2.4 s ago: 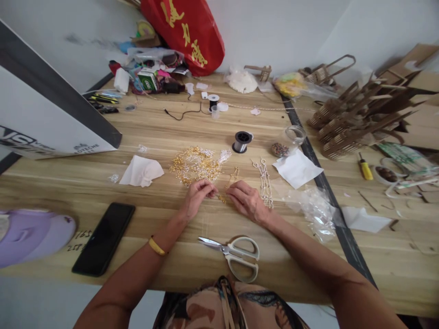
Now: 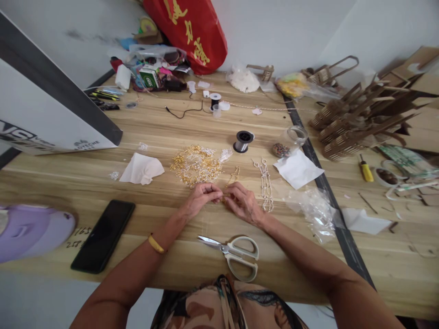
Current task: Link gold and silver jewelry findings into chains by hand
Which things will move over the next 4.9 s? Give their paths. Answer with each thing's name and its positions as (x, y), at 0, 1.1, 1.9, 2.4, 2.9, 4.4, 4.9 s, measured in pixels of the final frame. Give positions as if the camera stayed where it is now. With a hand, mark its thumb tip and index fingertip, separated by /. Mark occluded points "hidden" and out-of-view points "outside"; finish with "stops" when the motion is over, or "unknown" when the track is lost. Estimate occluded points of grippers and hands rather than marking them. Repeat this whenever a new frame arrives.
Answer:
left hand: (223, 195)/(221, 196) (224, 196)/(220, 195) (224, 198)/(221, 195) (222, 194)/(222, 195) (223, 194)/(223, 196) (218, 188)/(215, 192) (219, 185)/(218, 190)

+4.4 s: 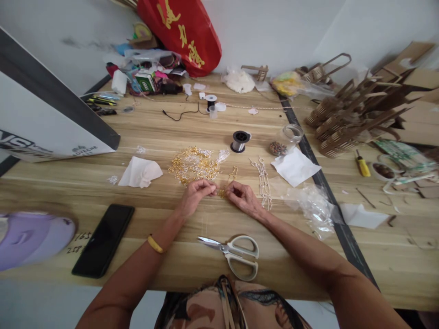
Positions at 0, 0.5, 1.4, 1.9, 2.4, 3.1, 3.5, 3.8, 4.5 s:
left hand: (216, 188)/(213, 193) (216, 186)/(215, 190) (219, 190)/(216, 196) (222, 198)/(219, 195) (222, 200)/(221, 199) (223, 198)/(221, 199) (223, 197)/(221, 198) stops
right hand: (228, 194)/(229, 197) (227, 192)/(226, 194) (224, 200)/(226, 202) (226, 200)/(223, 199) (224, 202)/(221, 201) (224, 199)/(218, 195) (224, 196)/(222, 197) stops

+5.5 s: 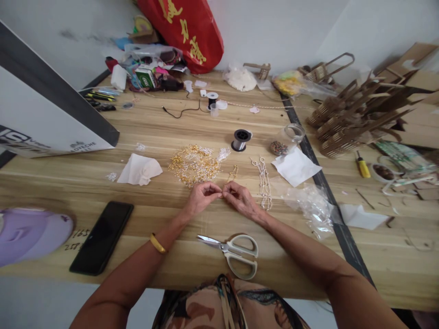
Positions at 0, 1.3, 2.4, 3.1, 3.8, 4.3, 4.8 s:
left hand: (223, 195)/(221, 193) (220, 194)/(223, 195) (222, 196)/(222, 197) (223, 196)/(222, 196) (221, 193)/(221, 195) (217, 190)/(217, 194) (211, 186)/(210, 190)

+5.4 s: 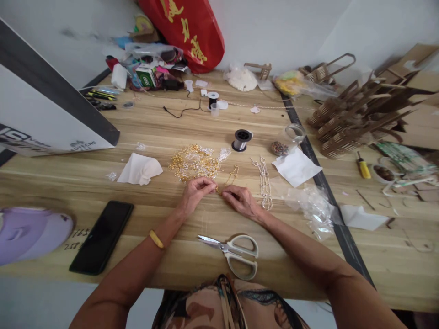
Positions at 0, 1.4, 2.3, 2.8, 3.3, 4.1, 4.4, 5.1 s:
left hand: (216, 186)/(214, 188) (216, 191)/(215, 194) (220, 192)/(218, 191) (219, 193)/(217, 192) (218, 195)/(220, 197) (219, 196)/(221, 198) (220, 196)/(221, 198) (223, 198)/(223, 198)

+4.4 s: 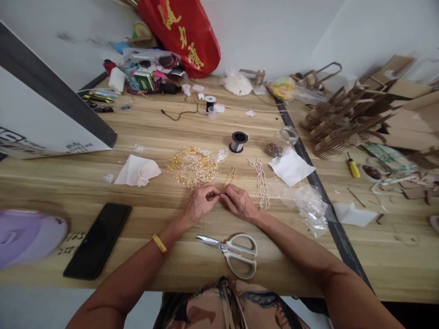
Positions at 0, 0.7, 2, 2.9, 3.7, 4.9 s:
white-handled scissors: (230, 249) (230, 249) (230, 249) (230, 249) (228, 249) (223, 208)
short gold chain: (220, 194) (221, 193) (226, 187) (220, 191) (216, 189) (217, 185)
left hand: (219, 196)/(219, 198) (222, 198)/(221, 197) (218, 192)/(217, 192) (217, 193)/(215, 193) (211, 185)/(210, 185) (210, 183)/(208, 183)
right hand: (223, 197)/(222, 200) (223, 194)/(223, 198) (231, 187)/(228, 187) (227, 198)/(222, 198) (243, 261)/(229, 244) (216, 216)/(219, 204)

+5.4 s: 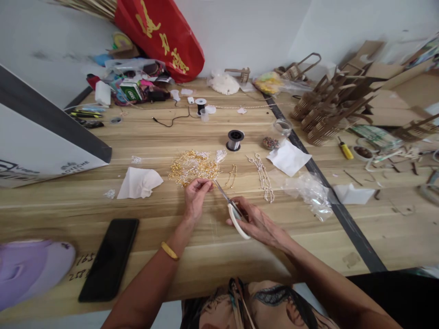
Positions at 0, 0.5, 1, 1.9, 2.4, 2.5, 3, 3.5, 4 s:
white-handled scissors: (233, 209) (232, 206) (228, 201) (227, 200) (227, 199) (228, 197) (231, 195) (233, 194) (234, 193)
right hand: (229, 221)/(230, 207) (227, 217)/(229, 206) (225, 214)/(226, 201) (229, 209)/(227, 199) (229, 207)/(226, 197) (230, 206)/(228, 195) (231, 203)/(230, 192) (234, 202)/(233, 191) (237, 203)/(234, 189)

